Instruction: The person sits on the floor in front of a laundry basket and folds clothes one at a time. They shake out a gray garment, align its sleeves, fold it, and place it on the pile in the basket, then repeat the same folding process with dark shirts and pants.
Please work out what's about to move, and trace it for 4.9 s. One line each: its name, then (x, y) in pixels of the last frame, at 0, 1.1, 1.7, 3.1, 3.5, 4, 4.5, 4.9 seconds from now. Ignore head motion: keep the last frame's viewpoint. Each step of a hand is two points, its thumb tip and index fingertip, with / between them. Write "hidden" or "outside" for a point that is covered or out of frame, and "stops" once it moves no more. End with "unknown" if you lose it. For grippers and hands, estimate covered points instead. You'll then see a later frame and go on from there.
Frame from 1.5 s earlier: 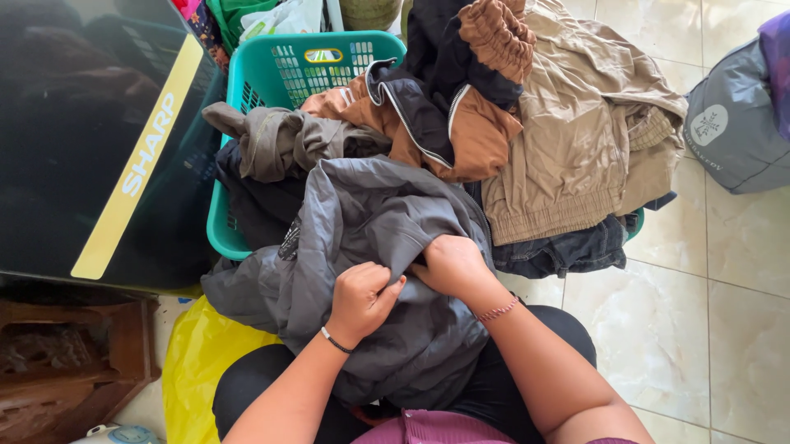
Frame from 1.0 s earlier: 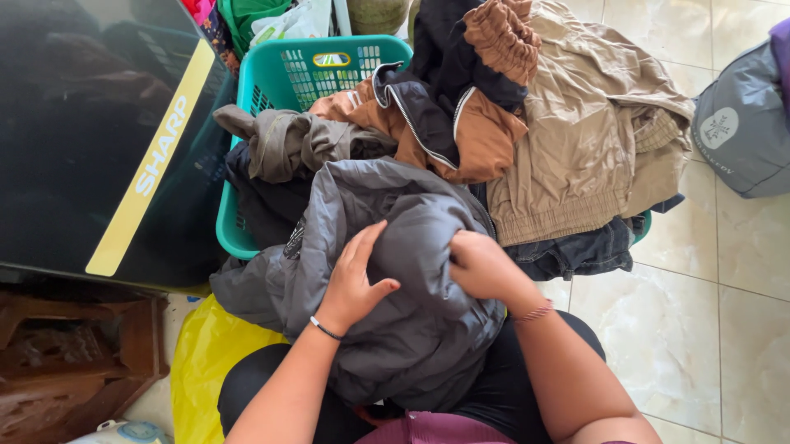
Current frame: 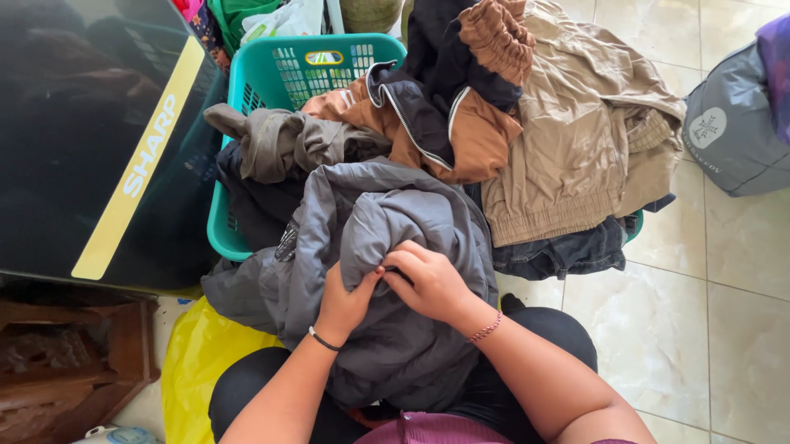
gray jacket: (377, 274) (373, 274) (370, 277) (373, 278) (391, 268) (374, 278) (368, 277) (366, 274)
left hand: (379, 269)/(375, 264) (362, 259)/(360, 270) (406, 295)/(390, 285) (405, 295)/(382, 230) (404, 284)/(383, 225) (376, 256)/(373, 237) (350, 249)/(350, 238) (372, 265)/(365, 252)
right hand: (384, 278)/(384, 267) (405, 294)/(402, 292) (423, 260)/(422, 242) (475, 254)/(464, 240) (625, 197)/(630, 207) (396, 288)/(387, 283) (390, 317)/(386, 310) (395, 279)/(397, 266)

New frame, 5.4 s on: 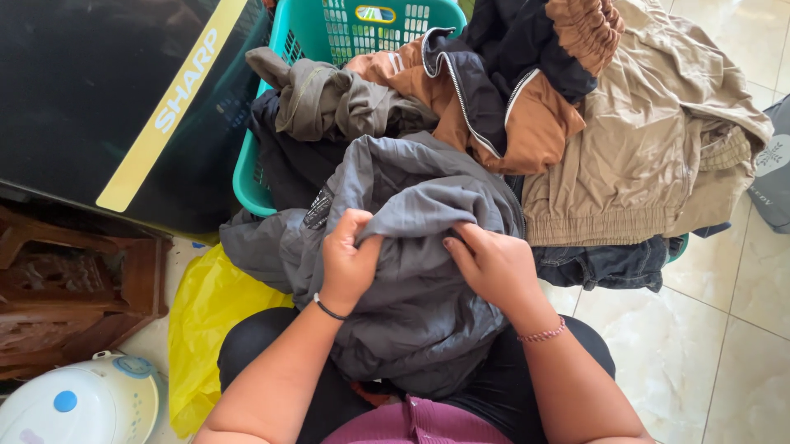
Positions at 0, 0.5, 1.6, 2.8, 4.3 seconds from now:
gray jacket: (401, 253) (398, 251) (421, 300) (386, 288) (380, 282)
left hand: (380, 228)/(374, 224) (413, 258)/(411, 251) (422, 327)/(426, 267) (418, 361)/(407, 349) (415, 393)/(414, 344)
right hand: (447, 242)/(456, 232) (438, 258)/(447, 256) outside (439, 361)/(441, 357) (444, 371)/(430, 341)

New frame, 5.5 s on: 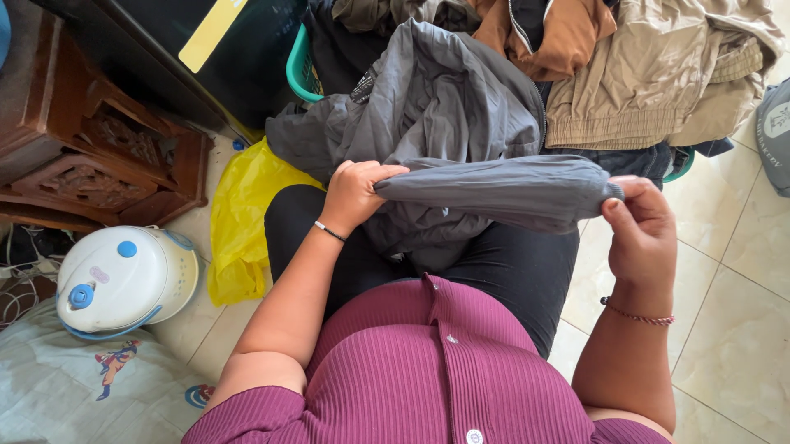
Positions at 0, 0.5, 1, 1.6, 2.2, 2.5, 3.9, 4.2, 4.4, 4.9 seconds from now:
left hand: (400, 185)/(405, 171) (451, 213)/(450, 201) (433, 211)/(437, 196) (422, 195)/(431, 187) (424, 197)/(444, 199) (438, 194)/(445, 194) (446, 222)/(451, 214) (450, 228)/(450, 224) (448, 223)/(451, 215) (441, 205)/(442, 174)
right hand: (611, 203)/(610, 196) (461, 211)/(467, 200) (447, 226)/(440, 212) (470, 207)/(479, 184) (487, 199)/(488, 184) (465, 228)/(463, 217) (494, 265)/(510, 244) (496, 240)/(503, 230) (526, 226)/(527, 219) (594, 217)/(607, 212)

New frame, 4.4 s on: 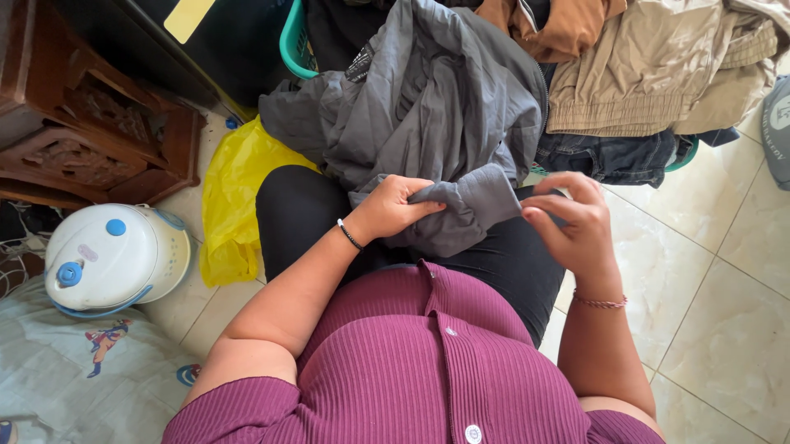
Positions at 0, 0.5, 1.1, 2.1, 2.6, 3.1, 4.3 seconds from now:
gray jacket: (426, 113) (431, 122) (441, 137) (461, 179) (442, 194) (490, 196) (579, 111)
left hand: (442, 208)/(446, 200) (436, 189)/(437, 157) (381, 98)/(374, 82) (440, 224)/(443, 206) (398, 166)/(397, 163) (433, 214)/(429, 194) outside
right hand: (522, 212)/(523, 206) (592, 205)/(606, 200) (741, 299)/(704, 283) (500, 223)/(503, 219) (516, 199)/(522, 185) (721, 229)/(702, 228) outside

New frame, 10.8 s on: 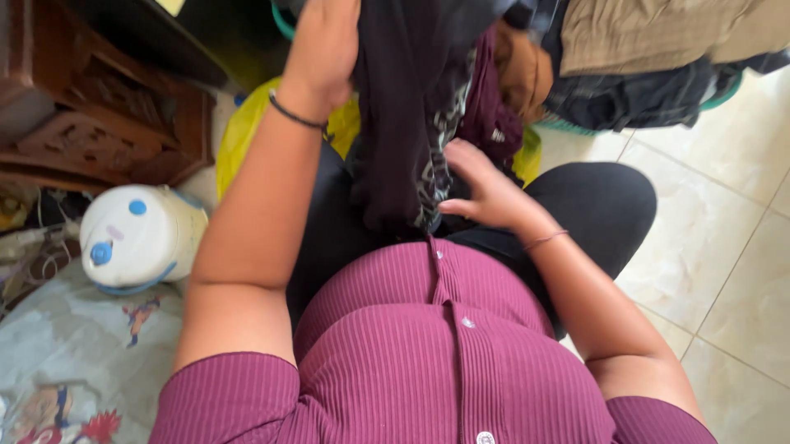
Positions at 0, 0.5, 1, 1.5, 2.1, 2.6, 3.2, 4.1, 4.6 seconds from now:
dark T-shirt with pale print: (407, 111) (481, 37) (403, 26) (397, 79) (413, 131) (407, 112) (423, 135) (426, 137) (427, 131)
maroon garment: (491, 105) (491, 105) (491, 105) (491, 105) (491, 105) (424, 18) (419, 13) outside outside
left hand: outside outside outside (473, 140)/(448, 139) (412, 93)/(401, 41) (425, 126)/(431, 82) (418, 140)/(431, 141) (425, 155)/(434, 160) (425, 148)/(432, 152)
right hand: (437, 207)/(429, 154) outside/(732, 12) (484, 21)/(475, 5) (441, 69)/(434, 54) (439, 60)/(435, 24) outside outside unknown

